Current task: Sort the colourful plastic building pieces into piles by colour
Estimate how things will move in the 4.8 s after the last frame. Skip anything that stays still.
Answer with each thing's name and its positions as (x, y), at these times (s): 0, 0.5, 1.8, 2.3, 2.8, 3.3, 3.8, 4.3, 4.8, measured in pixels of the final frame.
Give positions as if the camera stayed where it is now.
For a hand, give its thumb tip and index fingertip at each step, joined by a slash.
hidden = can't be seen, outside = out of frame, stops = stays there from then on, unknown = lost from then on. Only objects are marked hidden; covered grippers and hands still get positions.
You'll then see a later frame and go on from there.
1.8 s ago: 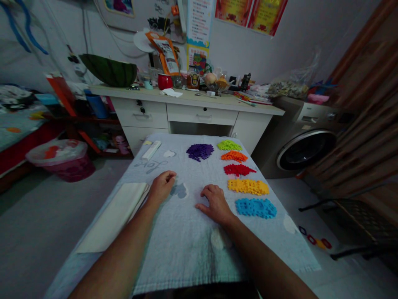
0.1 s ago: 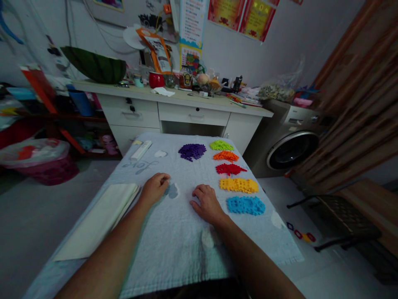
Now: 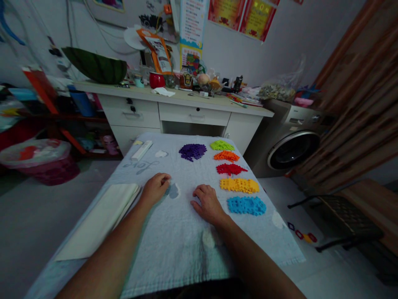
blue plastic building pieces: (246, 205) (246, 205) (205, 188) (196, 189) (190, 185) (189, 184) (191, 182) (195, 181) (195, 181)
yellow plastic building pieces: (239, 185) (239, 185) (239, 185) (239, 185) (239, 185) (239, 185) (239, 185) (233, 184) (216, 181)
left hand: (169, 182)/(171, 180) (169, 182)/(171, 180) (207, 208)/(196, 175) (192, 193)/(193, 181) (180, 181)/(182, 176) (175, 178)/(178, 175) (180, 184)/(180, 175) (191, 198)/(192, 189) (192, 201)/(192, 186)
right hand: (192, 204)/(193, 197) (209, 193)/(209, 189) (200, 183)/(200, 173) (206, 214)/(207, 192) (199, 186)/(196, 167) (206, 198)/(199, 193) (214, 178)/(214, 170) (236, 183)/(246, 177) (213, 181)/(217, 168)

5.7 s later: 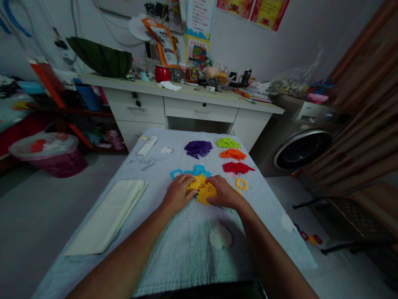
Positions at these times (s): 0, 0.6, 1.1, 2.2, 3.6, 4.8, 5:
blue plastic building pieces: (197, 171) (194, 172) (198, 171) (200, 171) (203, 165) stops
yellow plastic building pieces: (203, 189) (195, 172) (196, 180) (195, 190) (199, 187) stops
red plastic building pieces: (237, 168) (237, 168) (237, 168) (237, 168) (232, 166) (201, 183) (203, 183)
left hand: (195, 189)/(197, 181) (185, 182)/(188, 176) (190, 185)/(190, 174) (188, 182)/(191, 184) (187, 188)/(192, 186) (192, 187)/(193, 173) (197, 194)/(199, 182)
right hand: (209, 199)/(205, 183) (205, 177)/(204, 172) (203, 186)/(201, 180) (207, 183)/(205, 185) (231, 164)/(241, 159) (219, 168)/(220, 163) (230, 171)/(233, 164)

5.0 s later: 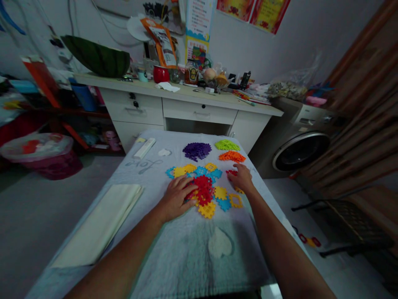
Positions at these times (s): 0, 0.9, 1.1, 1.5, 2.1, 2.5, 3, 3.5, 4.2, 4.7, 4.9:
red plastic building pieces: (201, 189) (198, 186) (193, 181) (194, 182) (200, 179) (203, 182) (202, 183) (196, 181) (197, 185) (201, 178) (201, 178)
left hand: (195, 199)/(198, 186) (197, 195)/(197, 183) (190, 189)/(189, 181) (189, 190)/(190, 184) (192, 193)/(194, 186) (183, 187)/(184, 182) (179, 183)/(177, 173) (173, 182)/(176, 173) (178, 181)/(178, 175) stops
right hand: (229, 174)/(232, 167) (205, 175)/(202, 171) (200, 190)/(197, 187) (200, 189)/(197, 183) (208, 187)/(205, 185) (213, 184)/(211, 181) (217, 182)/(217, 178) (203, 187)/(201, 186) (214, 179)/(212, 176) (230, 189)/(231, 180) (228, 189)/(228, 177)

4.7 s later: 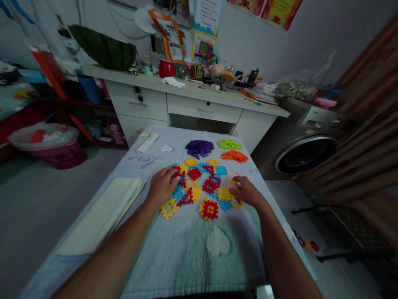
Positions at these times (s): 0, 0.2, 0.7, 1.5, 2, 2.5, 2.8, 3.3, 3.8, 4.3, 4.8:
orange plastic building pieces: (234, 156) (234, 156) (234, 156) (225, 158) (219, 160) (197, 184) (197, 185) (195, 182) (198, 186) (203, 195) (202, 189)
left hand: (178, 177)/(178, 171) (177, 176)/(178, 172) (177, 177)/(178, 171) (177, 178)/(178, 172) (178, 178)/(179, 172) (180, 177)/(180, 172) (192, 192)/(195, 178) (190, 188)/(189, 175) (195, 192)/(197, 182) (204, 205)/(207, 189) (188, 186)/(188, 178)
right hand: (231, 189)/(232, 180) (229, 189)/(229, 177) (232, 172)/(233, 165) (228, 164)/(226, 156) (220, 166)/(218, 155) (207, 164)/(207, 157) (204, 162)/(208, 155) (212, 171)/(212, 169) (223, 167)/(226, 160) (226, 166)/(233, 158) (233, 167)/(236, 162)

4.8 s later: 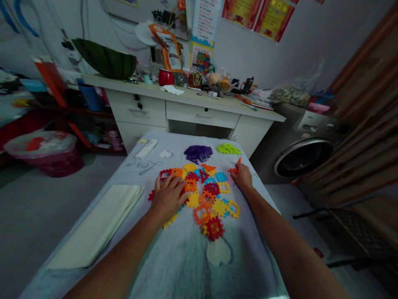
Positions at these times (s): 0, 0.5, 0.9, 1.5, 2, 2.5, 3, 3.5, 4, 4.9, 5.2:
orange plastic building pieces: (203, 200) (203, 200) (203, 200) (203, 200) (190, 194) (183, 194) (180, 184) (192, 188) stops
purple plastic building pieces: (198, 153) (198, 153) (198, 153) (198, 153) (198, 153) (198, 153) (198, 153) (193, 151) (193, 151) (182, 186) (182, 187)
left hand: (187, 192)/(187, 184) (183, 192)/(182, 180) (185, 193)/(185, 188) (182, 191)/(186, 189) (178, 189)/(177, 177) (173, 180)/(175, 178) (169, 173)/(172, 174) (172, 176)/(174, 175) (173, 177)/(174, 175) (170, 172)/(174, 173) (176, 177)/(175, 175)
right hand: (232, 171)/(234, 166) (203, 178)/(200, 173) (235, 166)/(236, 160) (213, 172)/(212, 169) (203, 190)/(196, 183) (197, 200)/(195, 201) (177, 208)/(175, 193) (194, 159)/(202, 143) (191, 159)/(197, 147) (183, 176)/(181, 164) (187, 158)/(195, 144)

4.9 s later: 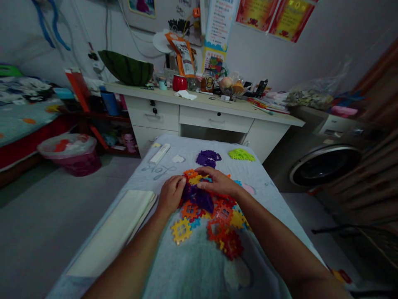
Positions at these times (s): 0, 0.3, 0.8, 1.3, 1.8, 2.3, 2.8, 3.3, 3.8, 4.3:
left hand: (185, 179)/(188, 180) (190, 184)/(189, 181) (189, 186)/(188, 181) (188, 186)/(188, 181) (188, 186)/(188, 181) (187, 186)/(188, 181) (187, 182)/(189, 182) (196, 195)/(197, 183) (193, 196)/(196, 180) (194, 192)/(193, 175)
right hand: (199, 185)/(195, 171) (200, 164)/(208, 149) (199, 163)/(204, 151) (214, 165)/(215, 152) (208, 173)/(211, 163) (211, 175)/(209, 162) (201, 175)/(199, 169) (203, 174)/(200, 169) (205, 172)/(202, 170) (202, 165)/(199, 160)

